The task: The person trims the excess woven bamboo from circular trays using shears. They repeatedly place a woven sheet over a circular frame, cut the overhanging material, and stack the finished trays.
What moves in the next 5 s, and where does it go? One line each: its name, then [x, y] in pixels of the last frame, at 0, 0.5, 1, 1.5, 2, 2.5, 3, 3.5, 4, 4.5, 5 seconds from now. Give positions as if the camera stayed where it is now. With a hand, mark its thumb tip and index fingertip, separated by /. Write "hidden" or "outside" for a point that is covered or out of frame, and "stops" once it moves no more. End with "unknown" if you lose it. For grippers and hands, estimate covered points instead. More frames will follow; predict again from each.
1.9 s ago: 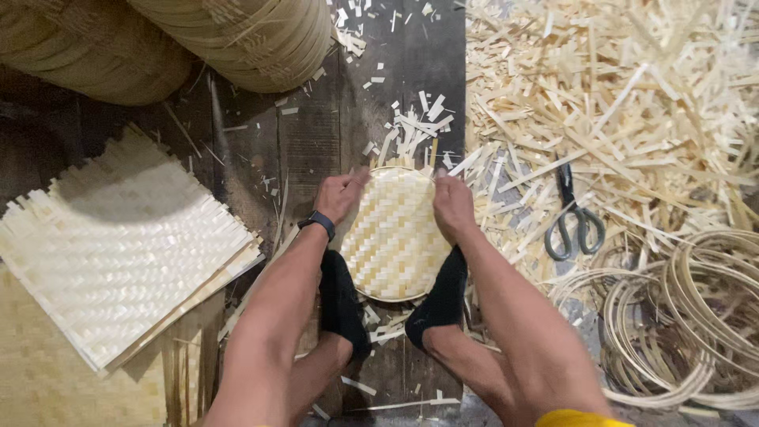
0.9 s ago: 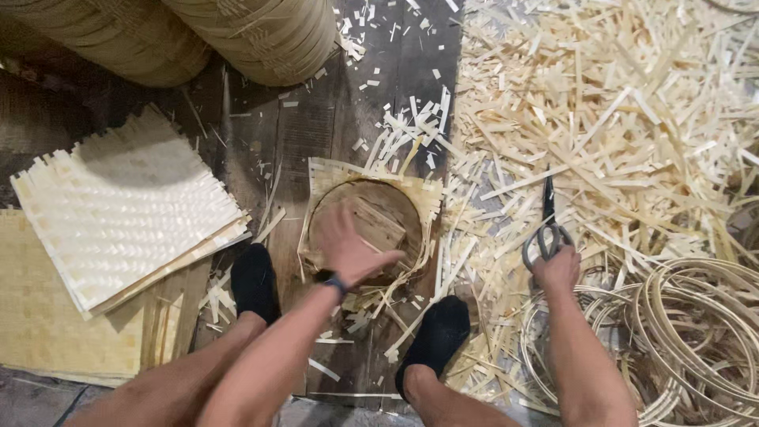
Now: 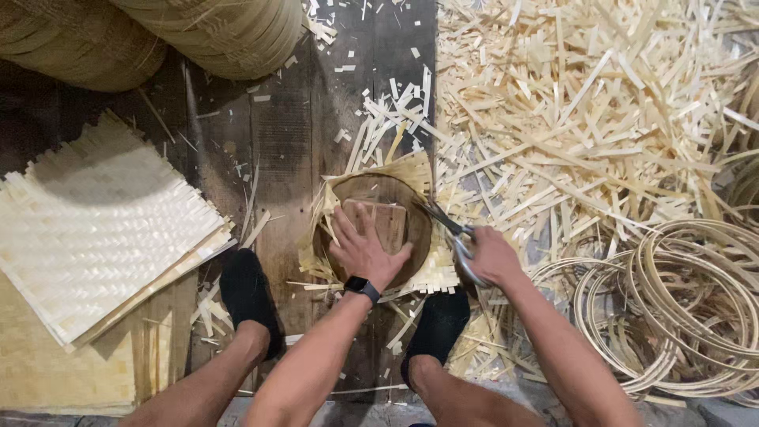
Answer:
large metal shears: [458, 235] [449, 214] [470, 227] [462, 219] [454, 215] [447, 199] [454, 208] [467, 217] [456, 205] [451, 209] [438, 205]
round wooden mold with block handle: [377, 229] [383, 231] [383, 236] [383, 244] [379, 244] [382, 246] [380, 241] [376, 240] [373, 239] stops
left hand: [411, 249]/[357, 200] [405, 257]/[375, 198] [392, 276]/[391, 207] [416, 246]/[341, 212] [410, 264]/[380, 203] [395, 290]/[411, 219] [420, 247]/[371, 200] [408, 271]/[393, 205] [414, 240]/[360, 196] [409, 264]/[386, 207] [401, 283]/[398, 222]
right hand: [457, 246]/[476, 235] [457, 231]/[480, 228] [464, 224]/[482, 222] [465, 227]/[487, 216] [463, 225]/[481, 221] [474, 216]/[475, 205] [458, 224]/[474, 206] [464, 220]/[477, 215] [480, 220]/[486, 213] [475, 215]/[479, 213] [466, 212]/[475, 206]

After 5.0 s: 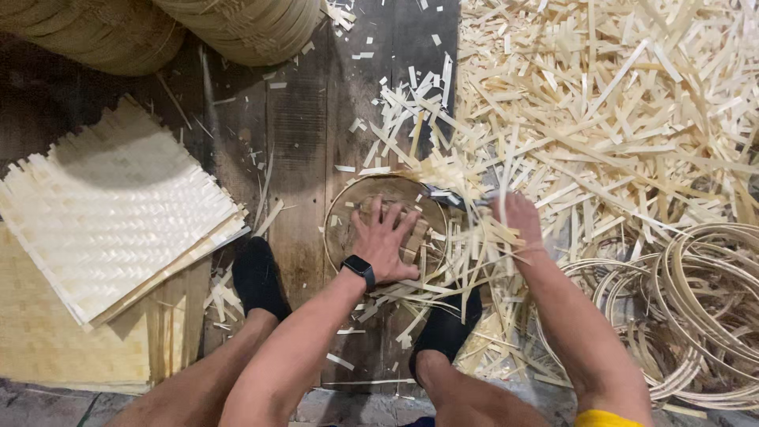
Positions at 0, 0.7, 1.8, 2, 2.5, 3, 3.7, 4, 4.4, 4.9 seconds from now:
large metal shears: [458, 199] [454, 202] [553, 206] stops
round woven bamboo tray: [385, 234] [386, 242] [388, 236] [397, 240] [394, 238] [389, 244] [396, 234] [393, 223] [387, 219] [407, 194]
round wooden mold with block handle: [385, 234] [386, 242] [388, 238] [397, 242] [397, 240] [389, 245] [397, 233] [393, 222] [390, 218] [426, 209]
left hand: [415, 276]/[415, 215] [397, 290]/[425, 249] [387, 181]/[380, 173] [408, 177]/[398, 178] [414, 180]/[405, 180] [340, 219]/[332, 216] [359, 265]/[363, 266] [367, 271]/[362, 259] [354, 260]/[345, 238] [373, 238]/[360, 199]
right hand: [486, 207]/[497, 201] [491, 204]/[493, 200] [527, 242]/[530, 232] [524, 212]/[552, 196] [453, 230]/[457, 232] [438, 268]/[447, 263] [444, 265]/[441, 272] [444, 257]/[443, 267] [468, 240]/[493, 225] [400, 246]/[445, 188]

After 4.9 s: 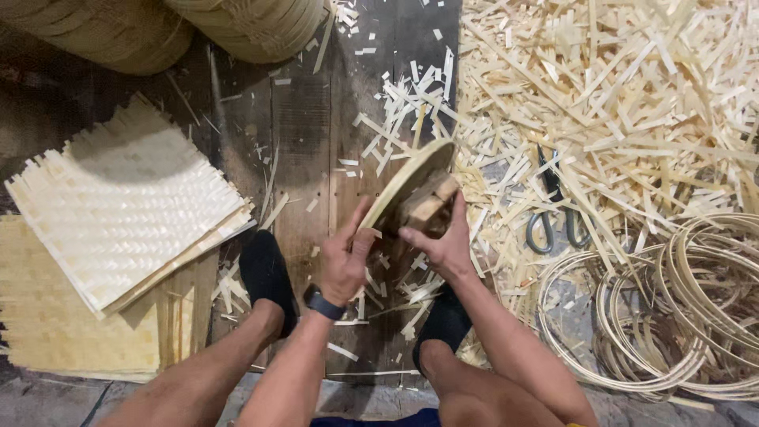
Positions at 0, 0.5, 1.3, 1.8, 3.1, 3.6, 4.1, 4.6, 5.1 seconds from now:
round woven bamboo tray: [406, 185] [421, 179] [326, 175] [383, 208] outside outside outside outside hidden
round wooden mold with block handle: [425, 199] [431, 201] [425, 219] [453, 229] [421, 200] [426, 208] [416, 199] [398, 181] hidden
woven bamboo sheet: [126, 199] [126, 199] [126, 199] [126, 199] [126, 199] [126, 199] [104, 191] [96, 179] [324, 171]
left hand: [372, 227]/[360, 190] [390, 218]/[386, 187] [244, 139]/[261, 143] [333, 164]/[328, 153] outside outside [202, 226]/[190, 187] [181, 202]/[181, 195] [341, 224]/[351, 216]
right hand: [399, 235]/[444, 180] [424, 225]/[441, 188] [456, 242]/[443, 234] [491, 248]/[491, 242] [453, 252]/[468, 240] [461, 235]/[476, 228] [442, 223]/[449, 219] [424, 241]/[418, 245] [475, 214]/[451, 214]

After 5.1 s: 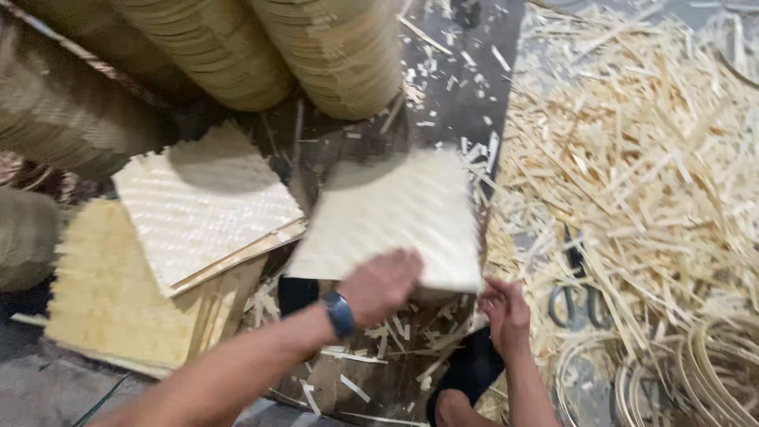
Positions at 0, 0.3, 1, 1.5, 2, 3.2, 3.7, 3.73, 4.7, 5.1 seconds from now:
woven bamboo sheet: [395, 222] [435, 248] [429, 253] [422, 241] [447, 241] stops
thin bamboo hoop: hidden hidden hidden outside hidden [494, 275] [493, 259] [490, 256] [462, 277] [460, 286]
left hand: [398, 270]/[408, 264] [419, 300]/[418, 275] [385, 254]/[369, 249] [379, 241]/[359, 229] [463, 201]/[478, 213] [432, 204]/[436, 228] [426, 204]/[427, 217] [420, 203]/[423, 205] [410, 202]/[406, 225] [404, 211]/[392, 231]
right hand: [512, 286]/[488, 282] [486, 273]/[489, 273] [666, 344]/[682, 342] outside [605, 356]/[595, 363] [540, 198]/[546, 234] [567, 199]/[551, 217] [574, 202]/[552, 216] [563, 232]/[533, 251] [544, 225]/[543, 255]

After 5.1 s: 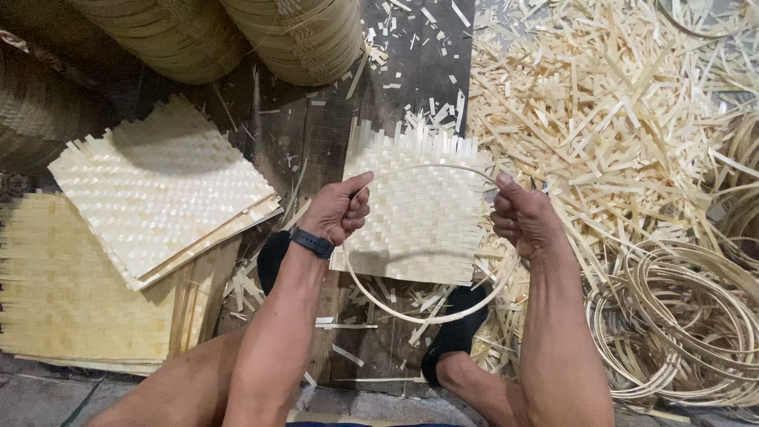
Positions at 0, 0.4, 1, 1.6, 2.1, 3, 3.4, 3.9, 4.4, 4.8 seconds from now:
thin bamboo hoop: [429, 242] [428, 252] [430, 222] [413, 212] [407, 192] [405, 214] [406, 214] [406, 212] [403, 212] [414, 210]
left hand: [367, 174]/[356, 196] [389, 179]/[382, 201] [353, 169]/[372, 189] [335, 169]/[333, 191] [319, 174]/[327, 196] [348, 210]/[343, 205] [348, 210]/[344, 204] [351, 210]/[346, 203] [355, 200]/[350, 188] [412, 163]/[411, 161]
right hand: [502, 174]/[503, 204] [489, 189]/[486, 214] [508, 181]/[508, 212] [504, 182]/[499, 211] [500, 187]/[479, 204] [461, 215]/[468, 210] [464, 213]/[470, 208] [464, 213]/[470, 209] [423, 227]/[438, 207] [372, 267]/[377, 233]

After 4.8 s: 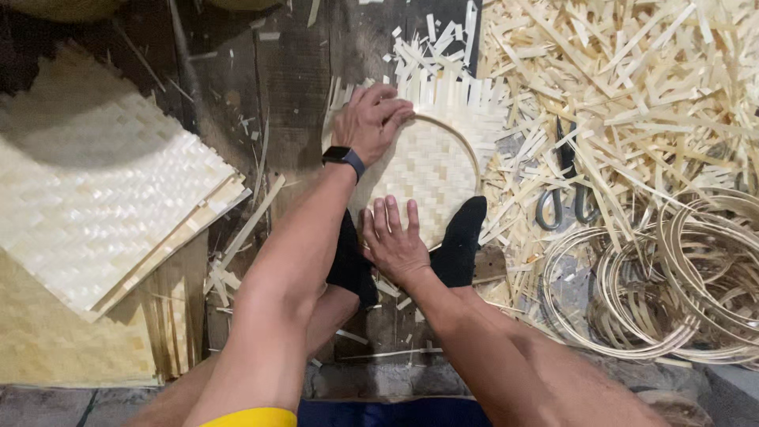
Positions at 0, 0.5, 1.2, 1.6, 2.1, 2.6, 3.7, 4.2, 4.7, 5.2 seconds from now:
large metal shears: [566, 179] [566, 179] [566, 179] [566, 179] [566, 179] [558, 182] [475, 229] [488, 211] [477, 186] [488, 189]
round wooden mold with block handle: hidden hidden hidden hidden [416, 208] [393, 222] [393, 194] [394, 203] [407, 203] [406, 209]
woven bamboo sheet: [413, 168] [407, 192] [401, 186] [403, 179] [418, 199] [385, 213] [385, 186] [387, 193] [403, 195] [402, 201]
thin bamboo hoop: [413, 180] [410, 192] [403, 185] [405, 181] [426, 223] [393, 226] [393, 195] [394, 203] [407, 203] [406, 209]
left hand: [408, 117]/[407, 111] [408, 103]/[401, 111] [361, 96]/[359, 104] [368, 121]/[361, 127] [418, 239]/[442, 232] [384, 291]/[406, 276] [418, 238]/[410, 158] [436, 213]/[377, 164] [433, 233]/[407, 161] [416, 252]/[429, 175]
right hand: [364, 249]/[367, 213] [428, 114]/[428, 108] [455, 111]/[447, 133] [486, 127]/[479, 132] [651, 222]/[648, 236] [548, 208]/[569, 197] [461, 223]/[470, 241] [482, 225]/[508, 211] [485, 201]/[512, 193] [493, 201]/[514, 195]

